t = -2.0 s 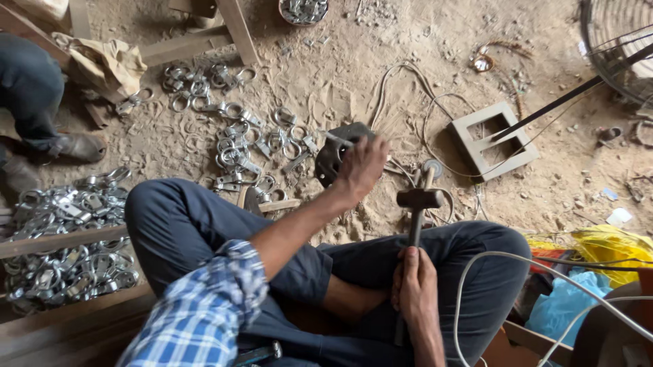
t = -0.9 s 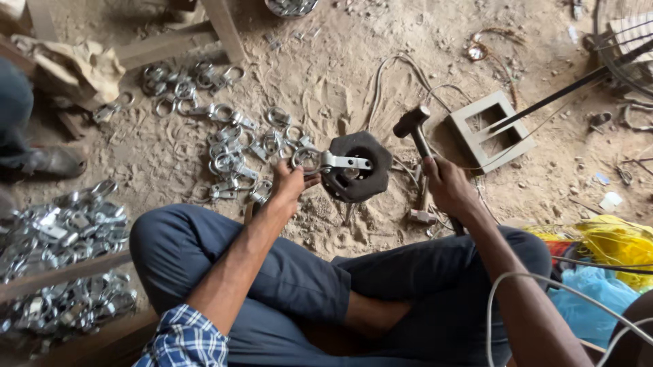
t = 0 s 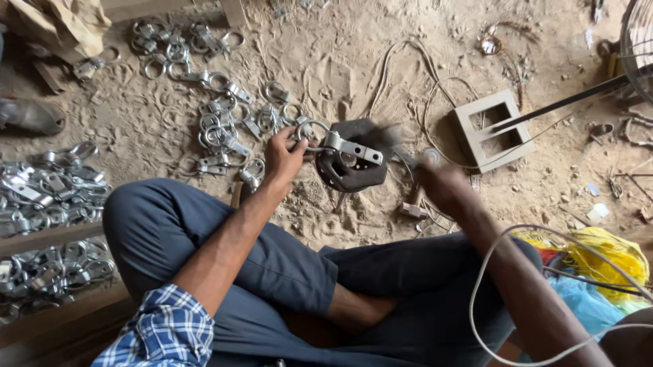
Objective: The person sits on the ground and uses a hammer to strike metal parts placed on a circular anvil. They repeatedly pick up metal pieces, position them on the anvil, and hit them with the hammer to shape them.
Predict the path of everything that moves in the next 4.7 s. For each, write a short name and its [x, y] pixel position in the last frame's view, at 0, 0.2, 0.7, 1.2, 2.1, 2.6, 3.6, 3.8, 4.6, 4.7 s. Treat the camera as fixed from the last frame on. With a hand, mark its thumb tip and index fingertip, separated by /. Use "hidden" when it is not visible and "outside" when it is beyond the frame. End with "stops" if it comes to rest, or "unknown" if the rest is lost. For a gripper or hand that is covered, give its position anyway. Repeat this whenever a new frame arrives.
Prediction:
dark metal hammer: [400, 153] [415, 141] [391, 154] [434, 137] [408, 138] [411, 136] [387, 140] [399, 132] [396, 168] [411, 165]
steel ring with strap: [337, 144] [338, 142] [337, 136] [344, 154] [335, 140] [331, 139] [330, 140] [332, 138] [338, 153] [362, 165]
left hand: [305, 140]/[302, 127] [306, 142]/[298, 128] [308, 137]/[304, 124] [313, 150]/[319, 137] [306, 143]/[311, 129] [330, 156]/[311, 130] [327, 155]/[312, 128] [326, 154]/[309, 128] [338, 172]/[333, 152] [344, 189]/[345, 172]
right hand: [428, 166]/[424, 164] [427, 163]/[429, 170] [409, 175]/[416, 174] [443, 159]/[447, 166] [433, 154]/[434, 168] [422, 155]/[434, 161] [401, 163]/[408, 164] [415, 154]/[417, 161] [420, 175]/[442, 137] [410, 178]/[434, 137]

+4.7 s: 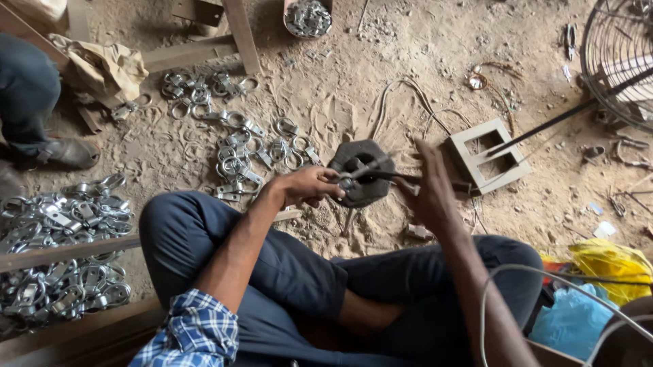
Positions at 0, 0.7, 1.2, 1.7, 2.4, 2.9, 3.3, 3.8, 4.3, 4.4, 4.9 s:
steel ring with strap: [355, 176] [371, 182] [371, 182] [352, 160] [334, 157] [332, 160] [284, 130] [195, 167] stops
left hand: [339, 195]/[341, 184] [369, 191]/[349, 179] [372, 187]/[347, 181] [354, 163]/[340, 164] [321, 133]/[334, 148] [324, 157]/[334, 163] [260, 130]/[265, 127] [317, 135]/[323, 129] [362, 186]/[367, 176] [360, 182]/[366, 174] [381, 220]/[387, 211]
right hand: [394, 181]/[411, 144] [397, 180]/[400, 172] [400, 173]/[403, 166] [416, 172]/[418, 169] [396, 176]/[400, 173] [393, 187]/[400, 181] [392, 184]/[399, 182] [391, 176]/[398, 174] [428, 184]/[444, 168] [439, 201]/[452, 189] [401, 216]/[407, 200]

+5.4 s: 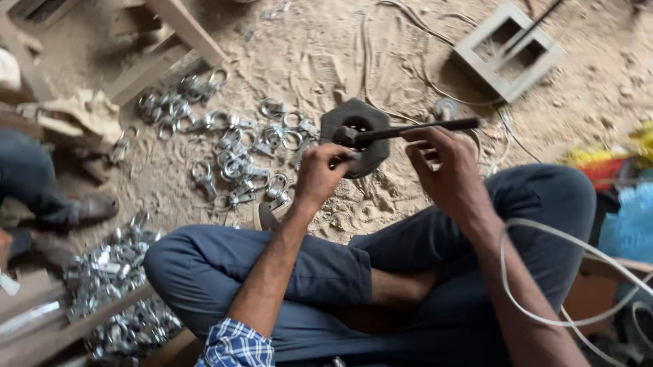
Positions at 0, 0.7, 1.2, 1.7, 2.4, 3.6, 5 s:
dark metal hammer: [393, 131] [393, 131] [393, 131] [393, 131] [393, 131] [393, 130] [379, 153]
small steel punch: hidden [321, 131] [319, 150] [323, 148] [325, 149] [355, 162] hidden
left hand: [353, 164]/[353, 154] [322, 132]/[322, 120] [324, 153]/[317, 149] [327, 151]/[320, 151] [327, 150]/[321, 151] [362, 169]/[363, 161] [602, 172]/[600, 143]
right hand: [408, 152]/[408, 139] [397, 168]/[390, 153] [391, 145]/[394, 120] [365, 170]/[367, 127] [363, 169]/[366, 127] [396, 143]/[415, 149] [388, 161]/[396, 155]

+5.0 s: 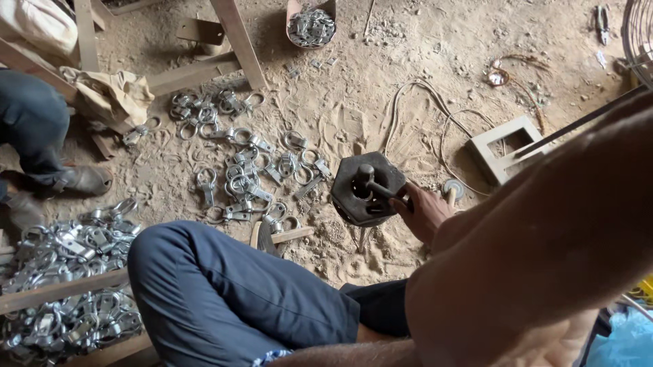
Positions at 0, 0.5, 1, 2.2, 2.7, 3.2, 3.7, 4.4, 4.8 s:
dark metal hammer: [384, 191] [380, 175] [380, 189] [406, 161] [411, 158] stops
small steel punch: hidden hidden hidden [366, 179] [386, 179] [375, 164] stops
left hand: [592, 240]/[591, 214] [481, 284]/[476, 265] outside [374, 194]/[374, 179] [387, 195]/[391, 179] [380, 179]/[383, 166] stops
right hand: [391, 200]/[398, 197] [390, 188]/[397, 181] [382, 197]/[390, 185] [403, 175]/[410, 165] stops

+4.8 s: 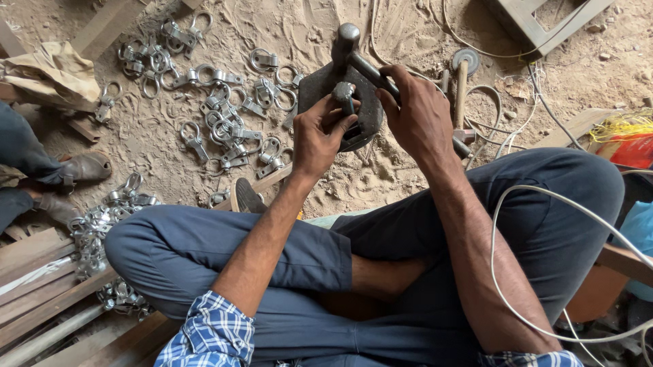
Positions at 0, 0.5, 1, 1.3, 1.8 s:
dark metal hammer: [371, 73] [372, 74] [397, 85] [378, 149] [399, 154]
small steel punch: [345, 96] [350, 102] [353, 108] [358, 113] [364, 117]
left hand: [354, 116]/[354, 96] [358, 122]/[357, 105] [358, 127]/[358, 107] [362, 131]/[363, 114] [366, 135]/[363, 116]
right hand: [378, 91]/[386, 74] [376, 93]/[380, 65] [410, 138]/[411, 92] [394, 187]/[395, 148] [408, 202]/[412, 162]

